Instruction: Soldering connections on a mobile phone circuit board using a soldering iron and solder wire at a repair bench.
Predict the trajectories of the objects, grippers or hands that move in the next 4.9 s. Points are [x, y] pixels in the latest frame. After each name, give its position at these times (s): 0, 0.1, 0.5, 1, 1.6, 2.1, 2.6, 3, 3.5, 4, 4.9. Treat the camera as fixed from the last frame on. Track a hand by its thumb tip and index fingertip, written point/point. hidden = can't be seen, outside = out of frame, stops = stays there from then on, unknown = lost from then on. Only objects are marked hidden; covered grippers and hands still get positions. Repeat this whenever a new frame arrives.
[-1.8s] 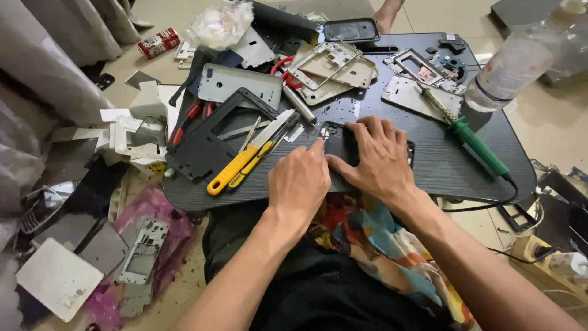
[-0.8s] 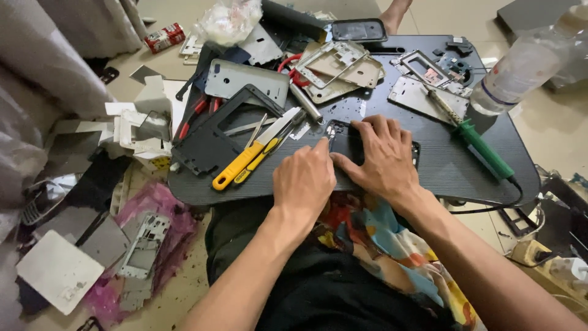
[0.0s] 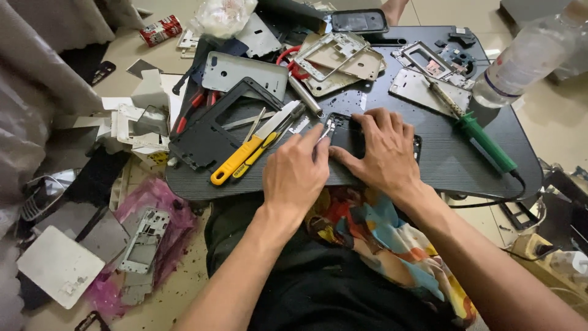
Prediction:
left hand: [321, 138]/[319, 127] [315, 139]/[318, 130] [319, 147]/[326, 137] [318, 148]/[326, 140] [315, 148]/[325, 141] [312, 150]/[323, 142] [313, 145]/[317, 133] [314, 146]/[307, 151] [319, 145]/[311, 148] [314, 145]/[307, 148] [319, 144]/[307, 148]

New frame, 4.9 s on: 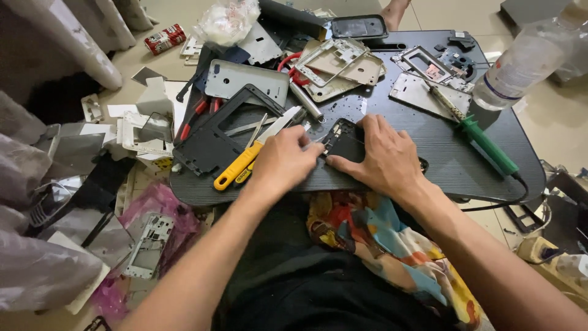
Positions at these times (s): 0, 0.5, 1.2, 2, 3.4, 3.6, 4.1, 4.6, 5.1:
black opened phone chassis: [375, 152] [373, 151] [372, 152] [381, 152] [369, 148] [370, 140] [367, 141] [367, 146] [370, 146]
curved metal tweezers: [313, 143] [320, 145] [313, 142] [305, 137] [314, 138] [309, 141] [302, 150] [290, 134] [297, 136]
left hand: [317, 148]/[306, 153] [321, 152]/[310, 151] [315, 147]/[306, 152] [316, 137]/[302, 143] [323, 139]/[318, 139] [313, 143]/[316, 132] [289, 141]/[313, 130] [303, 130]/[302, 124] [322, 130]/[311, 133]
right hand: [332, 156]/[361, 126] [331, 152]/[361, 126] [328, 157]/[358, 126] [332, 145]/[361, 129] [335, 149]/[352, 125] [339, 146]/[350, 118] [330, 147]/[346, 119] [335, 139]/[345, 124] [327, 141]/[348, 125]

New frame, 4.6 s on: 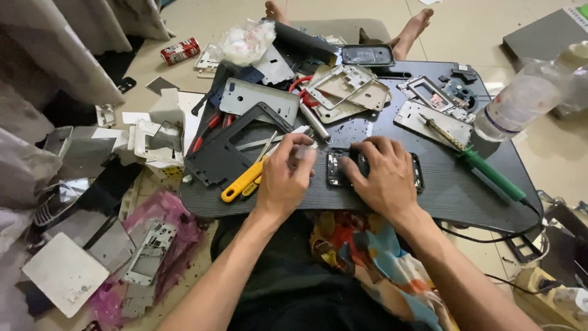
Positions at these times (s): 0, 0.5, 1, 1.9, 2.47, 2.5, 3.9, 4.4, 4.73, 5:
left hand: [315, 151]/[313, 145] [333, 153]/[322, 154] [334, 159]/[329, 151] [328, 162]/[328, 163] [330, 158]/[330, 160] [329, 157]/[329, 160] [331, 152]/[330, 155] stops

